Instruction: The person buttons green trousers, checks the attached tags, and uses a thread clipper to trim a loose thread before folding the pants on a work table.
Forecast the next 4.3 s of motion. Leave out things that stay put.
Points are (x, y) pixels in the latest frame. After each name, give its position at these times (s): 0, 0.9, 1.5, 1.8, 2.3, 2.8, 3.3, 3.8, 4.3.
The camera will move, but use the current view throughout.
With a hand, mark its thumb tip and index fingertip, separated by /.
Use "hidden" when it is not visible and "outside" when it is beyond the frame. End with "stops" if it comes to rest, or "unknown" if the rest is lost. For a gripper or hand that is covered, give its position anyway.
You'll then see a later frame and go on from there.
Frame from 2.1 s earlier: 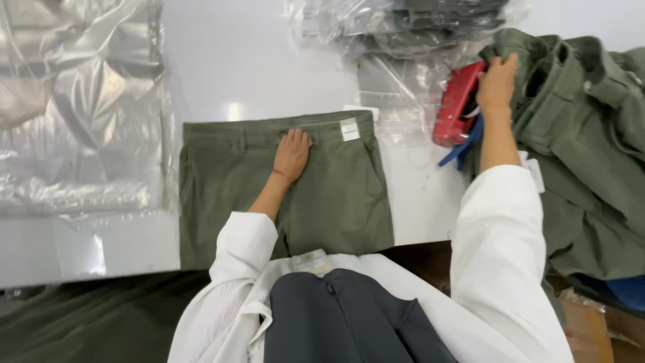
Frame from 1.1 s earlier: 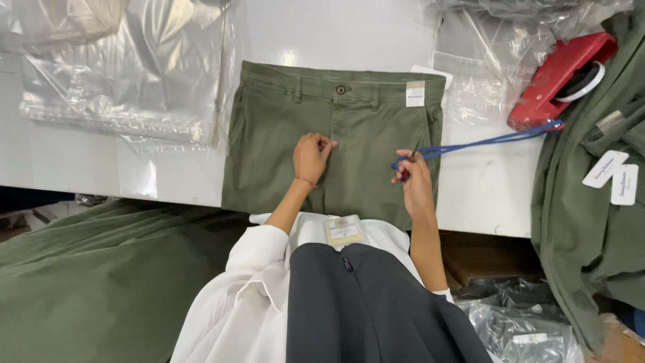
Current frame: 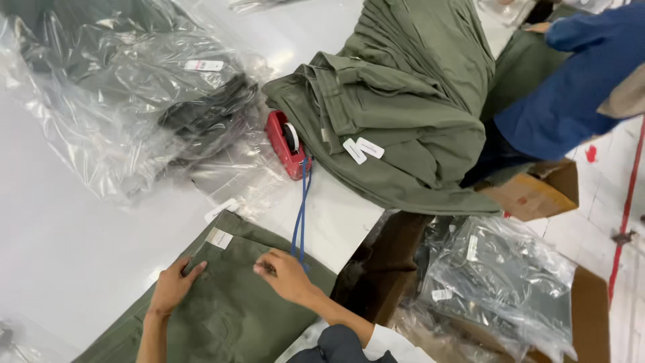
green trousers with patterned waistband lining: (217, 302) outside outside outside outside outside outside outside outside
thread clipper with blue cord: (268, 267) outside (224, 343) (235, 359) (240, 332) (222, 350) outside (241, 339) (229, 332)
left hand: (209, 264)/(189, 278) (175, 361)/(158, 361) outside/(164, 362) outside (175, 359)/(182, 357) outside/(188, 357) outside/(182, 353) outside/(197, 356) (184, 362)/(184, 357)
right hand: (256, 274)/(255, 271) outside/(192, 361) (211, 346)/(209, 358) (222, 361)/outside (239, 349)/(240, 329) outside/(221, 345) outside (218, 347)/(217, 354) (213, 355)/(232, 331)

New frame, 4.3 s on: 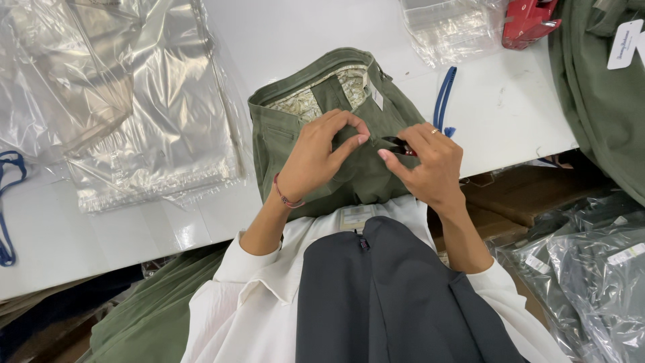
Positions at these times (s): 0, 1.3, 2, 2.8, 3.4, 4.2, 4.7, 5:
green trousers with patterned waistband lining: (338, 136) (342, 136) (343, 141) (345, 139) (347, 139) (346, 141) (321, 153) (317, 156)
thread clipper with blue cord: (401, 146) (384, 134) (385, 134) (383, 131) (381, 132) (408, 94) (350, 86) (384, 90)
left hand: (366, 142)/(367, 137) (367, 136)/(367, 134) (369, 139)/(365, 137) (366, 134)/(363, 135) (368, 134)/(366, 136) (363, 127)/(362, 136) (286, 156)/(262, 135) (364, 128)/(357, 149)
right hand: (380, 155)/(400, 148) (372, 147)/(398, 142) (373, 148)/(393, 138) (373, 144)/(392, 138) (367, 143)/(389, 142) (375, 115)/(365, 91) (327, 99)/(344, 103) (357, 95)/(358, 89)

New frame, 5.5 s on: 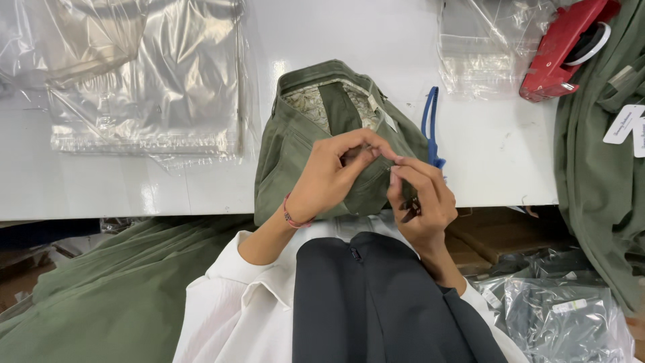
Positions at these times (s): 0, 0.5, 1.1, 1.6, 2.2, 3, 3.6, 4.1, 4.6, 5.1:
green trousers with patterned waistband lining: (341, 146) (340, 144) (348, 143) (350, 143) (349, 141) (349, 138) (357, 135) (351, 136) (360, 140) (364, 140)
thread clipper with blue cord: (413, 205) (422, 181) (401, 181) (404, 181) (446, 184) (421, 161) (390, 154) (421, 147) (395, 172) (394, 175)
left hand: (381, 150)/(390, 147) (380, 170)/(388, 145) (385, 173)/(386, 150) (383, 175)/(384, 153) (375, 170)/(378, 149) (386, 158)/(386, 154) (384, 152)/(381, 149) (379, 143)/(376, 133) (381, 153)/(366, 150) (389, 161)/(368, 154)
right hand: (395, 175)/(394, 172) (406, 176)/(409, 164) (392, 187)/(403, 181) (397, 185)/(405, 181) (425, 173)/(430, 163) (411, 167)/(406, 158) (380, 161)/(392, 160) (409, 157)/(410, 144) (383, 174)/(391, 174) (383, 178)/(392, 183)

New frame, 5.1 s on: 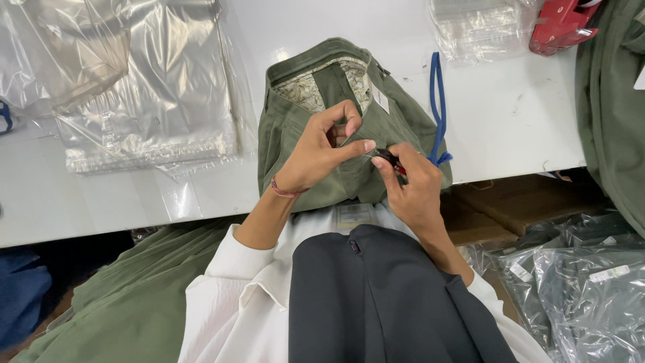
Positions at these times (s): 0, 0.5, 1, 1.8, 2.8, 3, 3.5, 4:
green trousers with patterned waistband lining: (348, 127) (350, 128) (344, 136) (342, 141) (336, 132) (333, 132) (321, 142) (311, 151)
thread clipper with blue cord: (388, 159) (390, 160) (400, 153) (551, 103) hidden hidden hidden hidden
left hand: (376, 146)/(354, 142) (377, 145)/(354, 141) (366, 127)/(363, 125) (361, 116)/(372, 113) (353, 81)/(339, 75) (363, 99)/(356, 92) (360, 144)/(354, 135) (362, 162)/(350, 156)
right hand: (376, 164)/(387, 168) (378, 163)/(388, 169) (367, 161)/(389, 155) (537, 122)/(547, 111) (367, 81)/(366, 81) (363, 106)/(361, 108) (374, 139)/(372, 145) (462, 151)/(472, 138)

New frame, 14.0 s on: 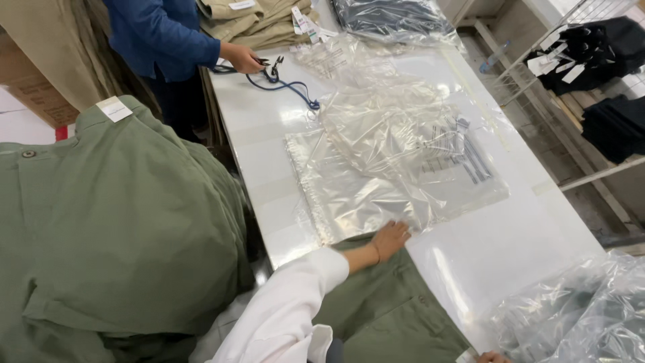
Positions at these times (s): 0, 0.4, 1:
left hand: (410, 256)/(409, 247) (391, 227)/(398, 206) (419, 226)/(430, 208)

